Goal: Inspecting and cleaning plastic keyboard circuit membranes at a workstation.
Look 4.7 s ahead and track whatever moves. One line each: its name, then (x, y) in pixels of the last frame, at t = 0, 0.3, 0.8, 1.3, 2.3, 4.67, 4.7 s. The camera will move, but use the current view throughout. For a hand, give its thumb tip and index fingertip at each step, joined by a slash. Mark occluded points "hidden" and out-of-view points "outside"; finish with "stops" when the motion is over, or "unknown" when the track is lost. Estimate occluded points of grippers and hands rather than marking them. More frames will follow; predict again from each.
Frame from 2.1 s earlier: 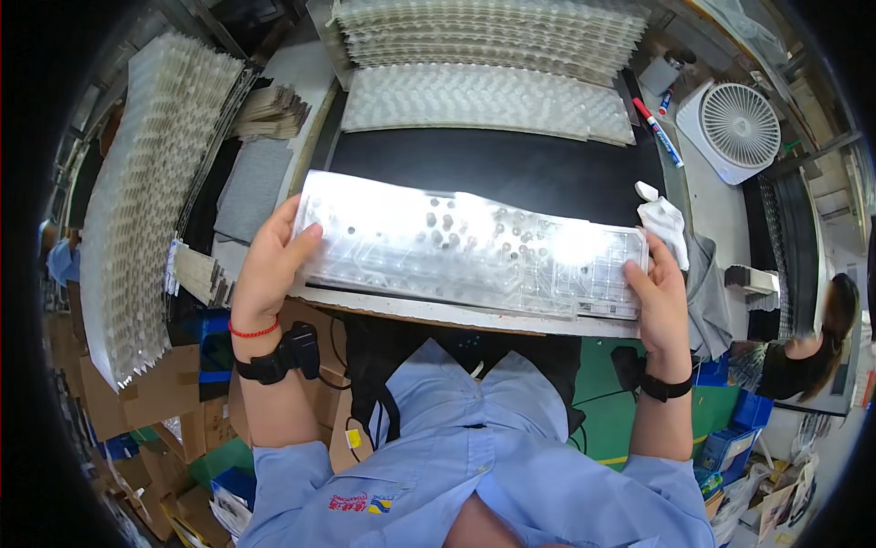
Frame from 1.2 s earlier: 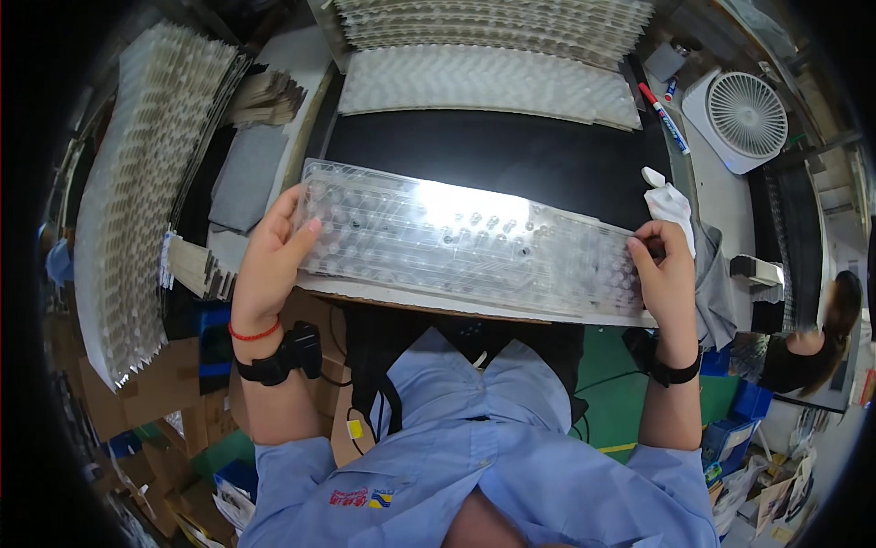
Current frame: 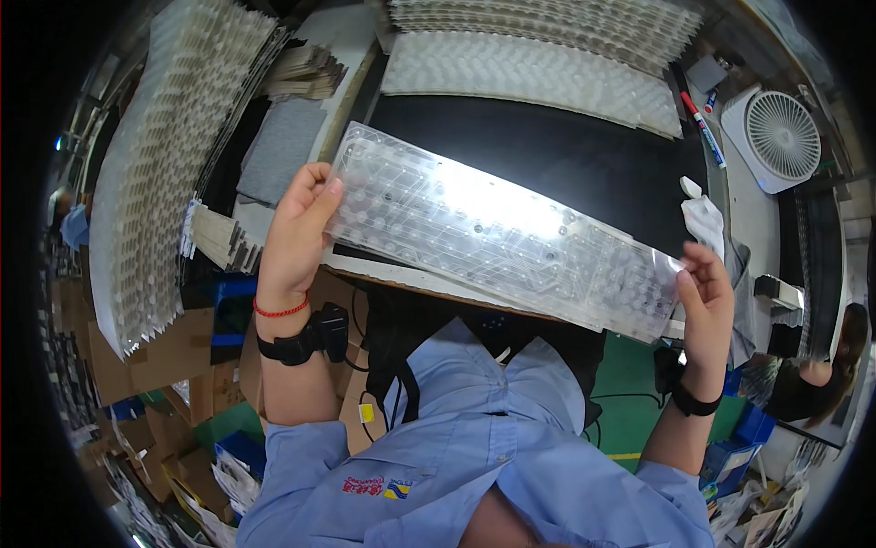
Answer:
clear keyboard circuit membrane: (500, 236) (500, 246) (505, 242) (503, 241) (520, 218) outside outside
left hand: (336, 181)/(344, 174) (335, 180)/(344, 178) (339, 179)/(349, 168) (346, 189)/(353, 169) (362, 200)/(358, 175) (371, 92)/(406, 80) (373, 92)/(408, 79)
right hand: (678, 275)/(683, 247) (665, 299)/(680, 253) (674, 284)/(685, 248) (675, 287)/(707, 247) (675, 284)/(690, 267) (696, 12)/(690, 5) (693, 17)/(692, 7)

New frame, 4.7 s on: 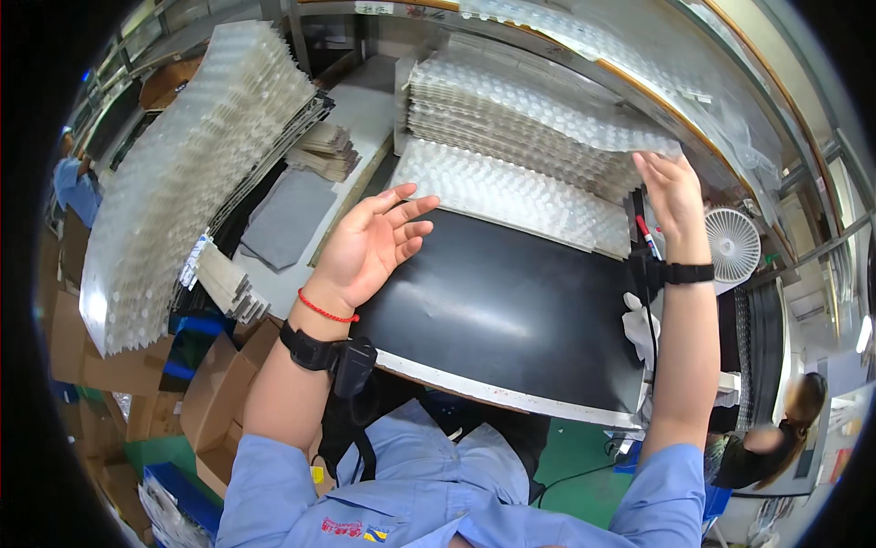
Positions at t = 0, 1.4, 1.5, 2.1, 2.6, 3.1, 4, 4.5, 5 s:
clear keyboard circuit membrane: (511, 195) (526, 199) (527, 198) (605, 188) (464, 351) (474, 360) (485, 353) (467, 349) (468, 352)
small white eraser block: (631, 300) (631, 300) (631, 300) (631, 300) (631, 300) (631, 300) (631, 300) (611, 330) (540, 378)
white wiping cloth: (638, 332) (638, 332) (638, 332) (671, 340) (656, 326) stops
left hand: (387, 195)/(415, 189) (489, 214)/(501, 189) (488, 209)/(496, 190) (532, 127)/(532, 120) (441, 294)/(465, 270) (478, 396)/(503, 372) (518, 371)/(523, 361) (506, 383)/(510, 373) (503, 392)/(508, 382)
right hand: (656, 151)/(658, 140) (639, 376)/(670, 340) (632, 381)/(660, 343) (645, 374)/(672, 355) (605, 418)/(593, 421) (560, 429)/(539, 431) (645, 346)/(641, 331) (609, 347)/(615, 328) (547, 395)/(546, 375)

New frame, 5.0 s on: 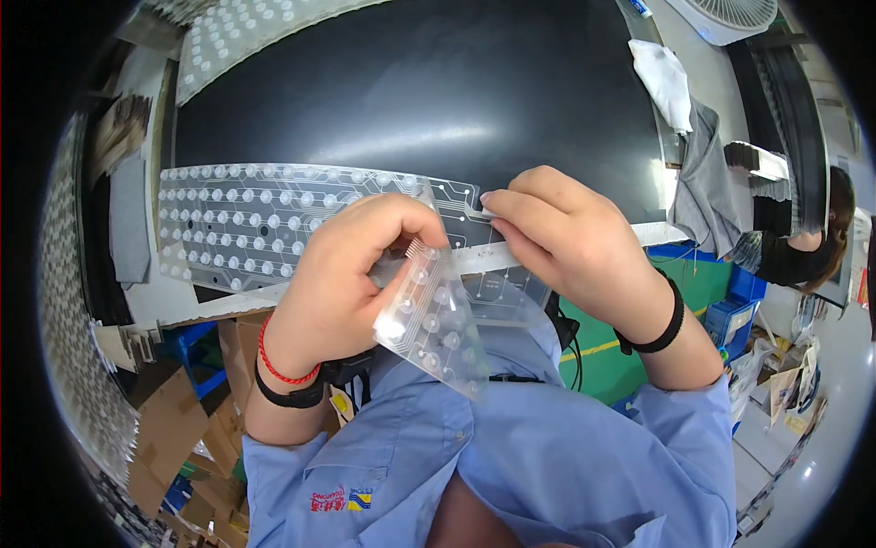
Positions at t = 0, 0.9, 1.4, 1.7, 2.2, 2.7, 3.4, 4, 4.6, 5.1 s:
clear keyboard circuit membrane: (349, 230) (354, 237) (352, 237) (352, 237) (350, 234) (354, 235) (356, 237) (348, 231) (339, 229) (328, 241)
small white eraser block: (490, 212) (550, 205) (488, 204) (539, 203) (502, 219) (600, 232) (608, 233) (504, 207) (609, 93) (609, 93)
white wiping cloth: (662, 82) (662, 82) (662, 82) (662, 82) (662, 82) (662, 82) (662, 82) (662, 82) (662, 79) (452, 229)
left hand: (431, 266)/(431, 247) (428, 262)/(427, 243) (439, 264)/(432, 236) (435, 262)/(430, 238) (442, 273)/(433, 247) (435, 283)/(429, 245) (434, 267)/(433, 241) (442, 273)/(433, 242) (448, 271)/(436, 243) (416, 272)/(415, 251)
right hand: (514, 234)/(497, 206) (566, 219)/(550, 196) (516, 221)/(514, 214) (558, 219)/(545, 200) (527, 236)/(510, 215) (606, 241)/(598, 221) (611, 239)/(603, 223) (530, 218)/(514, 202) (662, 65)/(665, 40) (513, 235)/(455, 233)

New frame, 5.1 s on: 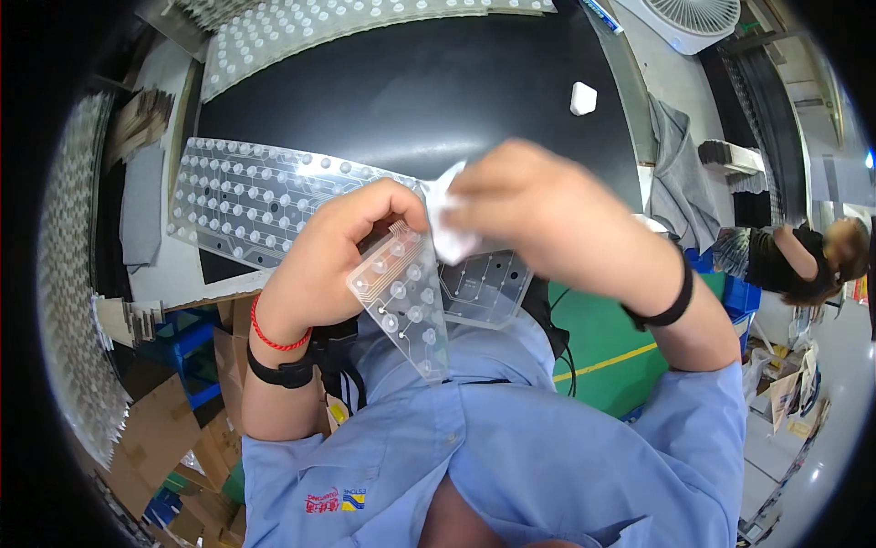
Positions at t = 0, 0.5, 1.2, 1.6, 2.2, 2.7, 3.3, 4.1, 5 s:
clear keyboard circuit membrane: (342, 219) (357, 217) (361, 226) (352, 225) (374, 219) outside outside outside hidden
clear keyboard circuit membrane: (374, 6) (374, 6) (374, 6) (374, 6) (374, 6) (374, 6) (374, 6) (368, 11) (372, 187)
white wiping cloth: (452, 215) (495, 176) (626, 265) (609, 292) (641, 160) stops
left hand: (419, 250)/(419, 232) (422, 245)/(419, 226) (409, 247)/(410, 220) (404, 245)/(398, 214) (383, 236)/(388, 193) (346, 292)/(352, 292) (345, 264)/(354, 250) (356, 261)/(366, 252) (373, 262)/(392, 235)
right hand: (505, 220)/(455, 214) (539, 206)/(500, 193) (660, 274)/(633, 263) (625, 298)/(618, 293) (511, 295)/(502, 255) (660, 41)/(640, 12) outside (455, 27)/outside (543, 237)/(557, 225)

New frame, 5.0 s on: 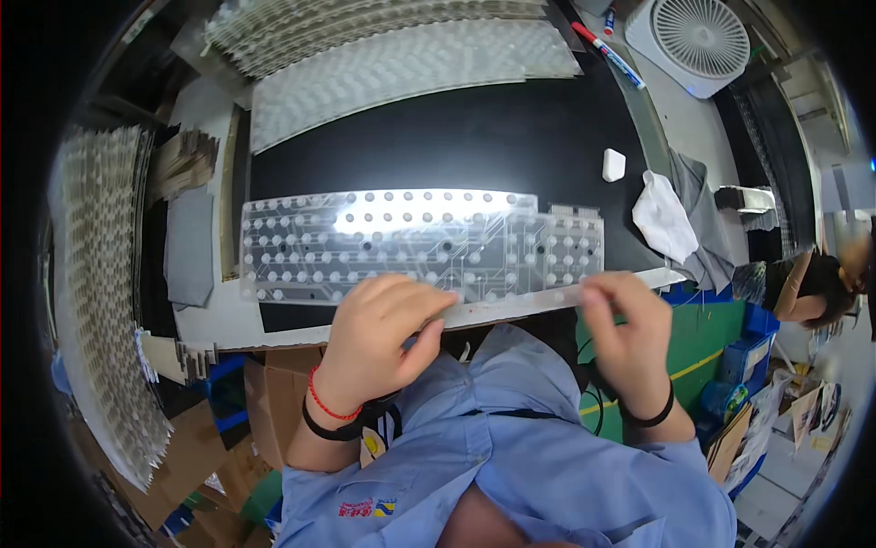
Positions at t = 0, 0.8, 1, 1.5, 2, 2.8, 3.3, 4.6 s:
clear keyboard circuit membrane: (422, 249) (426, 276) (429, 275) (419, 274) (412, 278) stops
small white eraser block: (613, 164) (613, 164) (613, 164) (612, 162) (544, 251) (540, 259) (607, 269) (541, 263)
left hand: (428, 322)/(446, 299) (501, 283)/(527, 223) (505, 273)/(528, 241) (486, 270)/(491, 256) (484, 292)/(492, 280) (486, 301)/(496, 280) (483, 299)/(489, 284) (476, 291)/(483, 275)
right hand: (577, 298)/(588, 285) (580, 315)/(607, 303) (577, 316)/(610, 301) (620, 163)/(616, 124) (548, 260)/(543, 243) (554, 273)/(542, 257) (612, 279)/(606, 261) (547, 274)/(543, 263)

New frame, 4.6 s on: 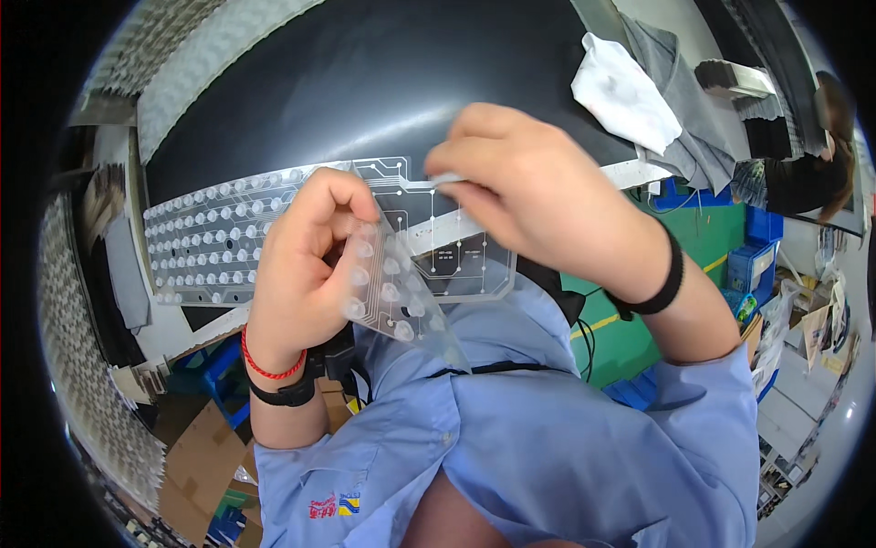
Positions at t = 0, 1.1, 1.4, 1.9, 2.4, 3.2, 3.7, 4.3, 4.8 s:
clear keyboard circuit membrane: (322, 233) (317, 234) (304, 238) (307, 236) (313, 241) (297, 257) (387, 189) (369, 203) outside
small white eraser block: (445, 178) (491, 35) (493, 27) stops
white wiping cloth: (624, 93) (624, 93) (607, 92) (533, 97) (554, 123) (626, 70) stops
left hand: (368, 233)/(367, 213) (371, 243)/(368, 220) (381, 238)/(382, 226) (378, 233)/(380, 222) (378, 240)/(381, 224) (292, 315)/(276, 283) (359, 411)/(369, 396) (363, 385)/(374, 365) (332, 393)/(343, 373)
right hand: (464, 190)/(454, 177) (502, 45)/(499, 25) (564, 46)/outside (513, 95)/(495, 68) (595, 166)/(575, 154) (523, 253)/(498, 241) (619, 152)/(601, 124) (604, 141)/(581, 127) unknown

